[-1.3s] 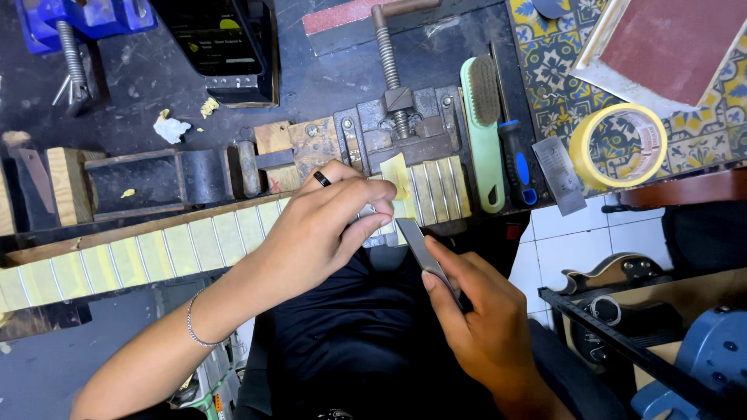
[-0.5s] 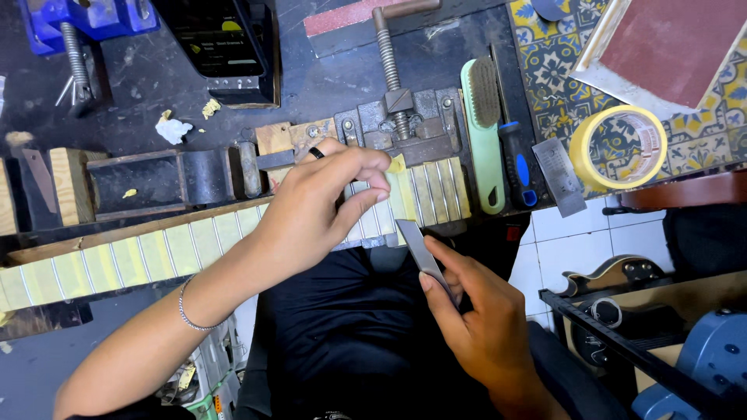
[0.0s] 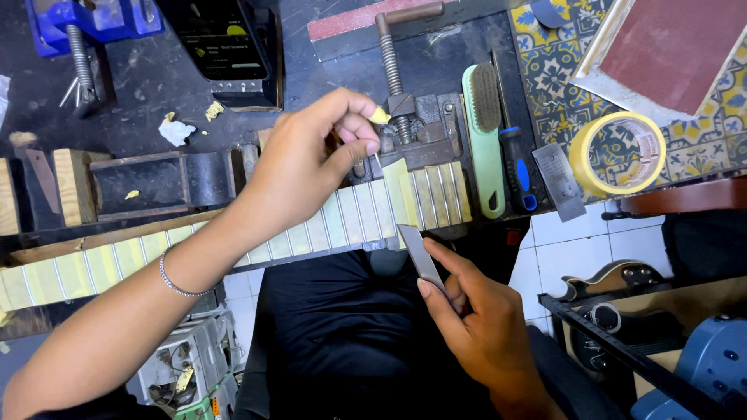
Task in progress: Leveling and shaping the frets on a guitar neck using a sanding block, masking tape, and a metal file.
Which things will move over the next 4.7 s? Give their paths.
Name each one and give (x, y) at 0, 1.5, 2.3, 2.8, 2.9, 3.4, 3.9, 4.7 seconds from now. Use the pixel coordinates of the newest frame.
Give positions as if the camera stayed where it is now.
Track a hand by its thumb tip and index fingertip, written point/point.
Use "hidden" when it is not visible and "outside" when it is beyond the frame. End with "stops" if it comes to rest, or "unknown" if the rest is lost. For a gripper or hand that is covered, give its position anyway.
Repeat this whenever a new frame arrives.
flat metal blade: (420, 255) (411, 215) (429, 232) (421, 222) (419, 221) (410, 211) (413, 223) (430, 234)
left hand: (371, 145)/(377, 122) (374, 169)/(381, 152) (402, 194)/(394, 199) (388, 168)/(385, 178) (375, 158)/(373, 176) (357, 155)/(365, 163) (372, 168)/(380, 176) (411, 190)/(391, 202)
right hand: (423, 287)/(429, 239) (420, 248)/(420, 201) (433, 260)/(436, 215) (428, 253)/(431, 208) (428, 253)/(429, 205) (417, 242)/(419, 197) (424, 256)/(421, 208) (434, 257)/(435, 210)

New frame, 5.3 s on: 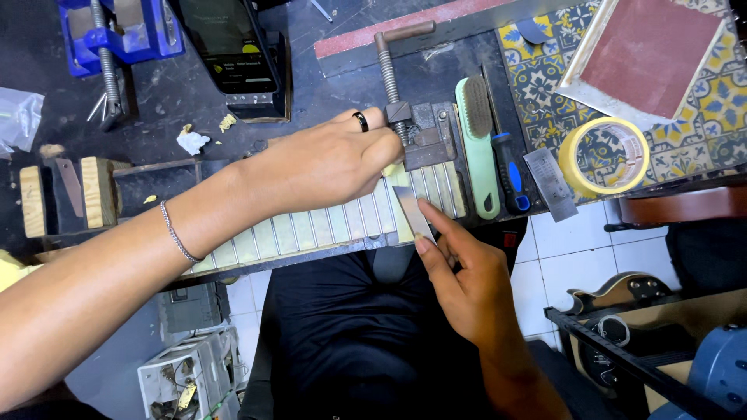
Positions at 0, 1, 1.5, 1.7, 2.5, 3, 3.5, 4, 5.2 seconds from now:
flat metal blade: (413, 215) (421, 210) (424, 212) (421, 212) (420, 207) (421, 209) (428, 217) (427, 221) (455, 160)
left hand: (365, 161)/(373, 163) (389, 166)/(380, 146) (343, 139)/(372, 97) (369, 143)/(383, 131) (381, 166)/(370, 153) (378, 166)/(363, 160) (381, 173)/(377, 136) (382, 177)/(387, 138) (392, 221)/(392, 120)
right hand: (422, 245)/(423, 201) (426, 243)/(431, 199) (430, 245)/(433, 201) (429, 244)/(432, 203) (430, 237)/(430, 196) (431, 239)/(431, 200) (435, 248)/(436, 207) (436, 252)/(436, 208) (452, 194)/(476, 161)

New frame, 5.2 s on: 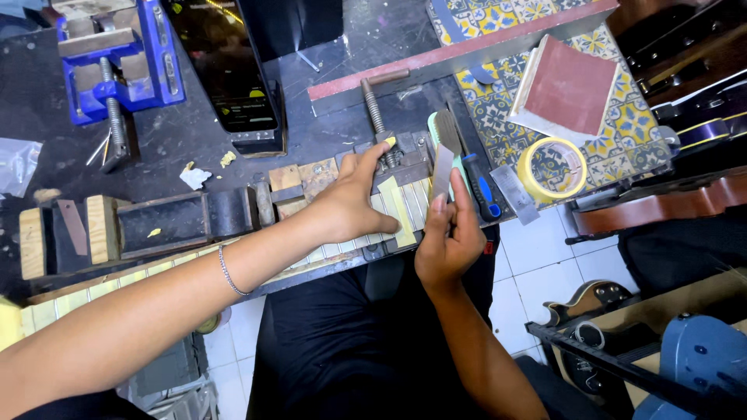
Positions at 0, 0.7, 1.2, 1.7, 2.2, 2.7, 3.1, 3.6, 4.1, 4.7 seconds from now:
flat metal blade: (442, 174) (439, 173) (434, 175) (425, 223) (394, 225) (398, 223) (394, 221) (384, 210) (385, 208) (391, 209)
left hand: (394, 230)/(385, 148) (396, 237)/(394, 153) (376, 190)/(390, 155) (379, 198)/(396, 158) (380, 194)/(389, 160) (380, 202)/(392, 162) (380, 194)/(393, 165) (383, 195)/(386, 163) (381, 198)/(386, 165) (383, 189)/(387, 165)
right hand: (443, 202)/(459, 174) (443, 201)/(462, 174) (435, 203)/(447, 175) (429, 251)/(445, 217) (399, 255)/(391, 231) (411, 257)/(398, 227) (407, 252)/(392, 223) (393, 244)/(383, 216) (394, 244)/(383, 213) (403, 240)/(389, 206)

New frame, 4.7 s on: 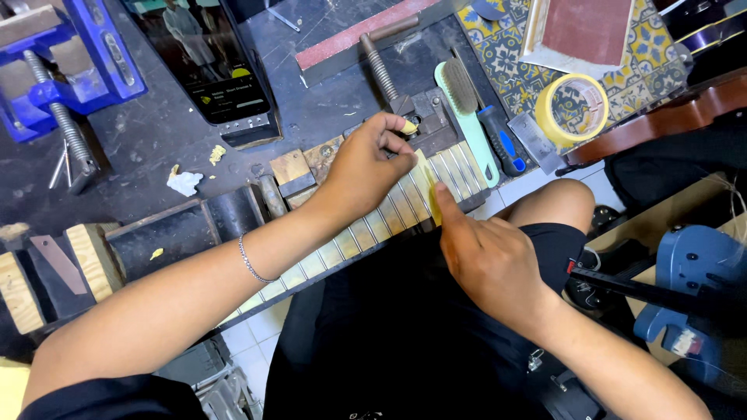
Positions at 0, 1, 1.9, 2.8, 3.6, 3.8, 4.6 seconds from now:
flat metal blade: (434, 187) (422, 186) (421, 188) (441, 223) (471, 217) (473, 208) (482, 169)
left hand: (411, 161)/(408, 132) (409, 169)/(404, 133) (411, 168)/(405, 134) (409, 168)/(404, 136) (410, 163)/(407, 133) (410, 162)/(408, 134) (407, 186)/(429, 173)
right hand: (452, 218)/(435, 184) (438, 226)/(423, 195) (450, 233)/(427, 195) (468, 268)/(441, 229) (485, 267)/(480, 225) (487, 243)/(486, 204) (494, 193)/(493, 151)

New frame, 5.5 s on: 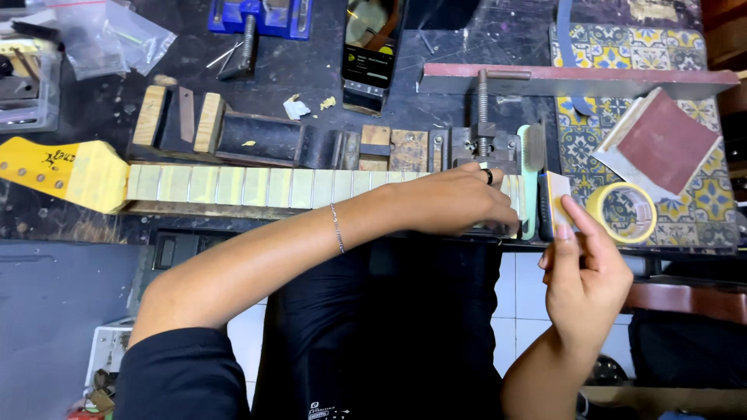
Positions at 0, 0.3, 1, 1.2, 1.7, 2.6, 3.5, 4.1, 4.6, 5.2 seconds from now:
flat metal blade: (560, 203) (552, 206) (507, 198) (501, 196) (503, 188) (513, 110) (501, 82) (537, 62) (530, 74) (520, 80)
strip of yellow masking tape: (479, 208) (479, 208) (479, 208) (479, 208) (479, 208) (487, 168) (481, 143) (493, 120) (490, 131) (474, 148)
left hand: (491, 220)/(494, 235) (497, 212)/(515, 220) (475, 209)/(494, 179) (475, 207)/(491, 179) (475, 208)/(486, 175) (471, 204)/(486, 158) (474, 206)/(487, 153) (479, 219)/(491, 156) (486, 224)/(486, 162) (453, 156)/(470, 124)
right hand: (563, 227)/(567, 199) (555, 230)/(552, 206) (495, 222)/(494, 215) (495, 222)/(493, 218) (500, 214)/(495, 211) (511, 150)/(508, 149) (497, 118)/(494, 121) (519, 96)/(518, 99) (514, 117)/(511, 118) (504, 133)/(502, 131)

